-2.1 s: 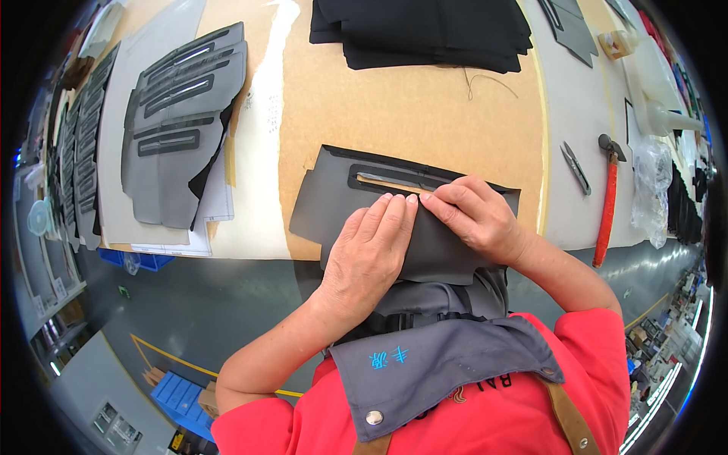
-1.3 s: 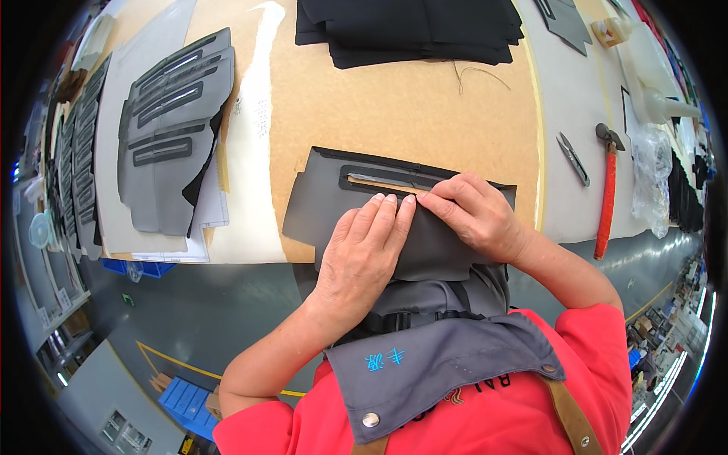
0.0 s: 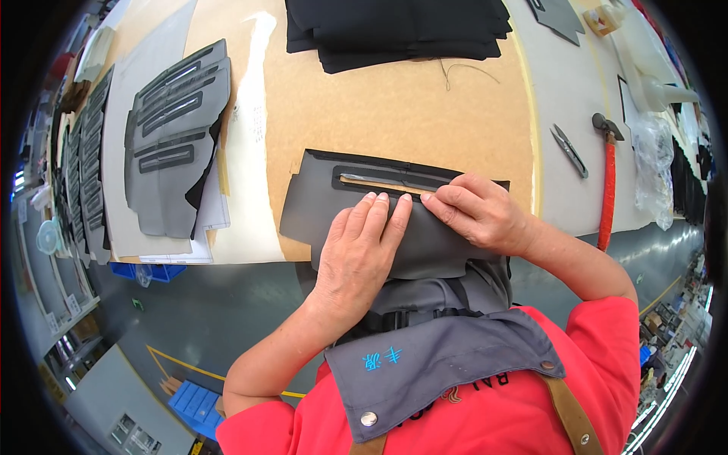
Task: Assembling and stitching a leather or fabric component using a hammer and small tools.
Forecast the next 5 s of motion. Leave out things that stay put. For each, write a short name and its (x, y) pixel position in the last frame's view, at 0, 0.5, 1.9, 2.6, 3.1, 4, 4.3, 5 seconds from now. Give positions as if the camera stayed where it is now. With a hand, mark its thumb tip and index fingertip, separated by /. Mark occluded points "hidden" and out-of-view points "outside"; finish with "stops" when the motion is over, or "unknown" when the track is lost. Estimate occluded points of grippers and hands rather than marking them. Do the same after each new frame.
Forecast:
gray slotted leather panel: (400, 220) (398, 220) (391, 215) (389, 215) (390, 213) (411, 172) (413, 171) (416, 163)
left hand: (381, 235)/(407, 197) (381, 233)/(419, 196) (419, 244)/(443, 207) (420, 250)/(450, 211) (417, 245)/(448, 206) (325, 209)/(364, 190) (311, 176)/(343, 146) (348, 231)/(355, 207)
right hand: (453, 215)/(432, 196) (455, 212)/(437, 201) (470, 217)/(465, 206) (484, 228)/(469, 216) (481, 220)/(468, 206) (470, 182)/(468, 162) (431, 204)/(434, 188) (382, 206)/(384, 200)

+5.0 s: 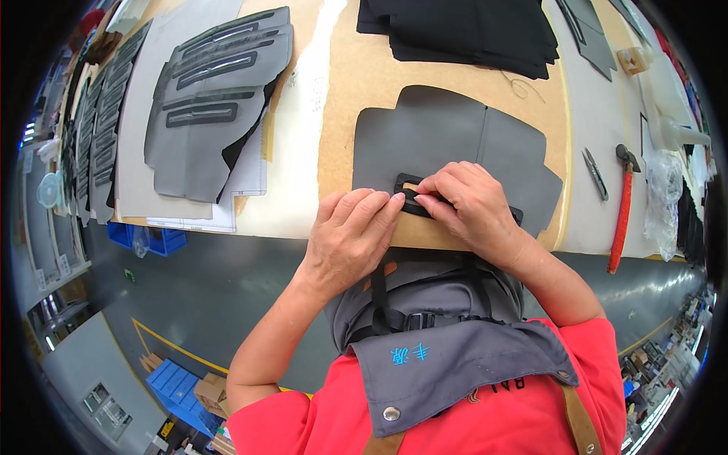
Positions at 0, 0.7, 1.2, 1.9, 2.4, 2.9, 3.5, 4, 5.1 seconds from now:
left hand: (386, 220)/(400, 195) (377, 223)/(401, 191) (354, 233)/(391, 198) (362, 227)/(404, 195) (384, 240)/(405, 195) (393, 250)/(421, 204) (392, 251)/(421, 203) (390, 249)/(429, 203) (407, 243)/(442, 211)
right hand: (425, 199)/(429, 193) (435, 218)/(419, 195) (434, 222)/(419, 196) (442, 214)/(422, 189) (451, 222)/(435, 199) (456, 222)/(443, 205) (457, 218)/(459, 207) (466, 220)/(451, 202) (472, 230)/(461, 211)

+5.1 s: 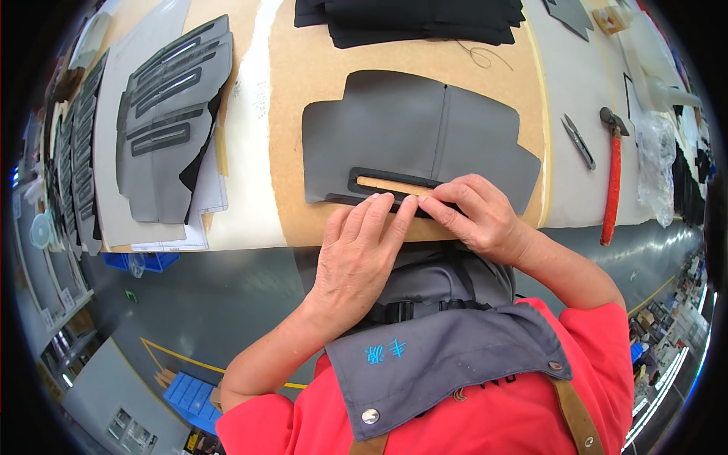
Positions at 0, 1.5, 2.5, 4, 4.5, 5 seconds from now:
left hand: (377, 236)/(408, 199) (380, 240)/(415, 203) (383, 242)/(419, 203) (400, 247)/(422, 209) (409, 244)/(427, 204) (414, 246)/(445, 209)
right hand: (444, 214)/(427, 196) (455, 216)/(436, 197) (454, 222)/(437, 202) (461, 220)/(445, 203) (468, 218)/(455, 206) (473, 217)/(464, 204)

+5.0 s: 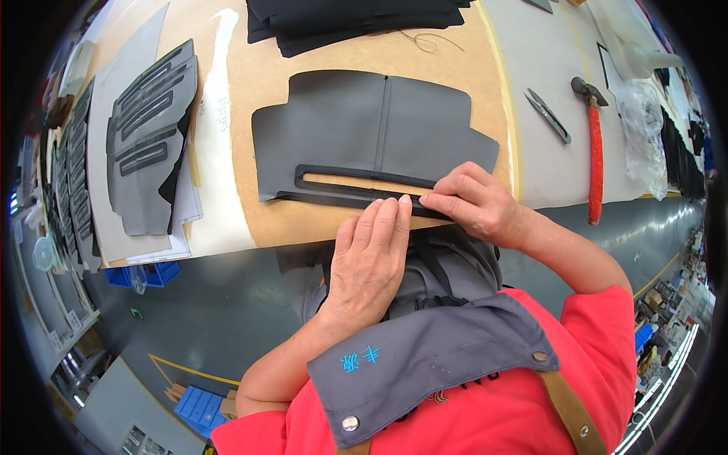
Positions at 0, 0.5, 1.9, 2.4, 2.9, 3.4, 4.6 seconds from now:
metal thread snips: (548, 116) (548, 116) (552, 108) (466, 177) (434, 191) stops
left hand: (383, 241)/(410, 201) (399, 245)/(416, 204) (387, 240)/(418, 210) (366, 188)/(362, 184) (370, 191)/(366, 189) (371, 191)/(369, 188) unknown
right hand: (442, 207)/(429, 195) (454, 208)/(440, 202) (546, 112)/(552, 94) (465, 183)/(463, 161) (429, 198)/(441, 184) (428, 195)/(439, 185) (433, 192)/(443, 182)

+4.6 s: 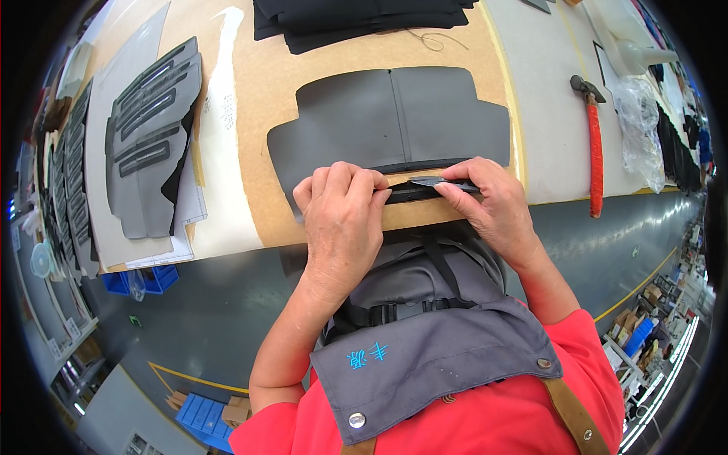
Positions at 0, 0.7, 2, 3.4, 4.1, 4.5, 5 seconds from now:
gray slotted leather panel: hidden (395, 137) (395, 120) stops
metal thread snips: (444, 183) (542, 106) stops
red-handled hammer: (595, 140) (595, 140) (509, 173) (482, 175) (517, 197) (596, 135) (596, 140)
right hand: (441, 187)/(451, 178) (540, 119)/(559, 93) (490, 194)/(489, 144) (483, 195)/(465, 155) (518, 204)/(511, 170) (588, 120)/(598, 99) (426, 187)/(412, 163)

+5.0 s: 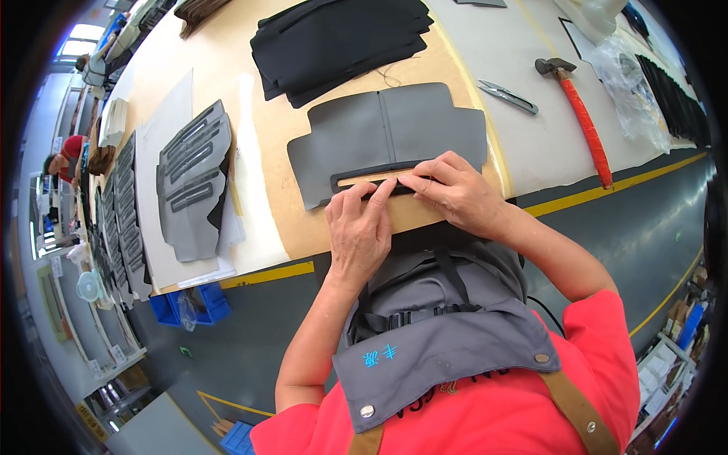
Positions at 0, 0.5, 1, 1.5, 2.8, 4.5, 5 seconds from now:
gray slotted leather panel: (388, 143) (390, 148) (389, 148) (383, 161) (382, 143) (231, 203) (401, 188)
left hand: (381, 210)/(389, 180) (380, 219)/(394, 190) (380, 204)/(391, 185) (374, 232)/(397, 202) (299, 143)/(284, 122) unknown
right hand: (422, 198)/(404, 178) (429, 200)/(410, 181) (430, 204)/(411, 185) (429, 210)/(413, 188) (424, 78)/(430, 82) (238, 126)/(241, 122) (436, 124)/(443, 118)

